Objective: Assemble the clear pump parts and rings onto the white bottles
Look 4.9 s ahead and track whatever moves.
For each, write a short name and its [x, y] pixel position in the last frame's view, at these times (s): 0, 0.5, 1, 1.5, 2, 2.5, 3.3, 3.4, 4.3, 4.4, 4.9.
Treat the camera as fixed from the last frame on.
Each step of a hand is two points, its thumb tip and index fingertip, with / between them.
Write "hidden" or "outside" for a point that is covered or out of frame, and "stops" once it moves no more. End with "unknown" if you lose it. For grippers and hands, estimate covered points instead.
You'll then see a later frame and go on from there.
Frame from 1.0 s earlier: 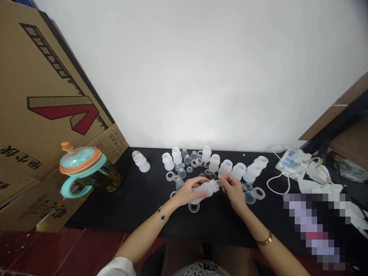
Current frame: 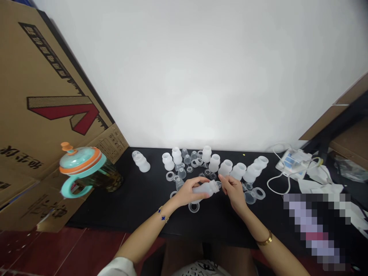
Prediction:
right hand: [220, 174]/[227, 190] [219, 177]/[216, 177] [219, 179]/[216, 178] [219, 178]/[218, 179] [219, 177]/[219, 181] [219, 177]/[221, 183] [218, 176]/[223, 184] [218, 176]/[223, 184] [216, 180]/[213, 177] [216, 180]/[213, 178] [216, 180]/[215, 183]

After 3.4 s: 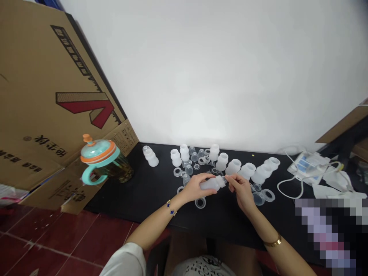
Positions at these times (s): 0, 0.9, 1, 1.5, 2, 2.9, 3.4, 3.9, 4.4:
right hand: [226, 175]/[230, 183] [224, 178]/[220, 176] [224, 178]/[220, 177] [223, 179]/[222, 181] [224, 178]/[225, 183] [223, 177]/[226, 185] [223, 177]/[227, 186] [223, 176]/[226, 185] [223, 177]/[219, 177]

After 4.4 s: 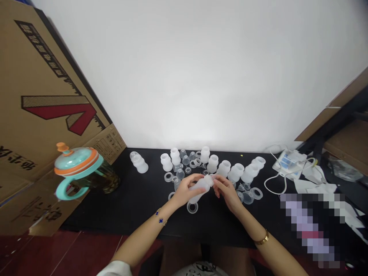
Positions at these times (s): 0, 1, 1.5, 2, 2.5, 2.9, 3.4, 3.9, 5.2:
left hand: [206, 190]/[205, 178] [204, 192]/[205, 185] [205, 195]/[206, 186] [208, 197]/[207, 185] [210, 199]/[208, 186] [211, 201]/[209, 186] [211, 200]/[209, 184] [209, 199]/[208, 182] [208, 197]/[209, 181]
right hand: [214, 179]/[210, 179] [210, 189]/[208, 182] [210, 191]/[209, 184] [210, 190]/[210, 184] [210, 190]/[213, 188] [210, 189]/[215, 189] [209, 188]/[215, 188] stops

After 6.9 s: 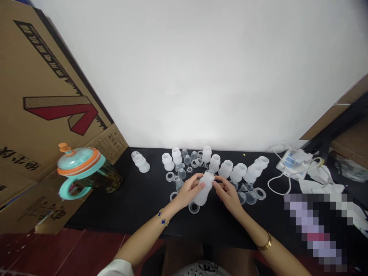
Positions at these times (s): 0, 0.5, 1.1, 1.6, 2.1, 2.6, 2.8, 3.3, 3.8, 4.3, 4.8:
clear plastic dome cap: hidden hidden hidden hidden [233, 185] [233, 184] [228, 183] [220, 178] [223, 179] stops
left hand: [205, 183]/[206, 177] [209, 190]/[208, 180] [210, 193]/[207, 180] [209, 190]/[207, 181] [209, 190]/[207, 182] [209, 190]/[206, 181] [208, 189]/[205, 181] [206, 187]/[205, 181] [205, 185]/[206, 180] [205, 185]/[206, 185] [204, 184]/[206, 182]
right hand: [214, 182]/[212, 179] [214, 183]/[210, 179] [212, 186]/[208, 179] [223, 177]/[223, 182] [232, 183]/[237, 179] [233, 186]/[234, 181] [229, 184]/[229, 178] [221, 183]/[221, 174] [227, 175]/[220, 177] [229, 172]/[222, 176] [228, 172]/[221, 173]

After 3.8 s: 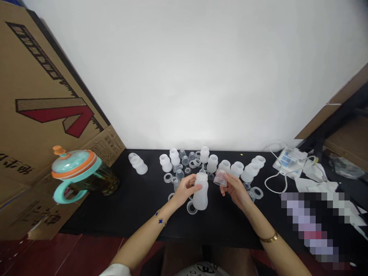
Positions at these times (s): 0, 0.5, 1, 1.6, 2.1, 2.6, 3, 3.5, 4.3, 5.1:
right hand: [224, 175]/[217, 177] [226, 172]/[219, 176] [226, 172]/[218, 173] [225, 170]/[216, 171] [226, 170]/[217, 176] [227, 169]/[218, 176] [226, 169]/[219, 177] [228, 171]/[220, 172] [226, 174]/[220, 173] [230, 169]/[220, 171]

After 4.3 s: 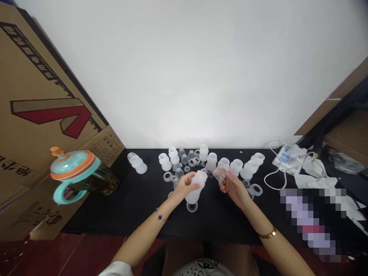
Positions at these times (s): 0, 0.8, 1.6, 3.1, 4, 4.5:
right hand: [224, 172]/[219, 171] [229, 167]/[219, 169] [228, 171]/[222, 167] [218, 178]/[213, 173] stops

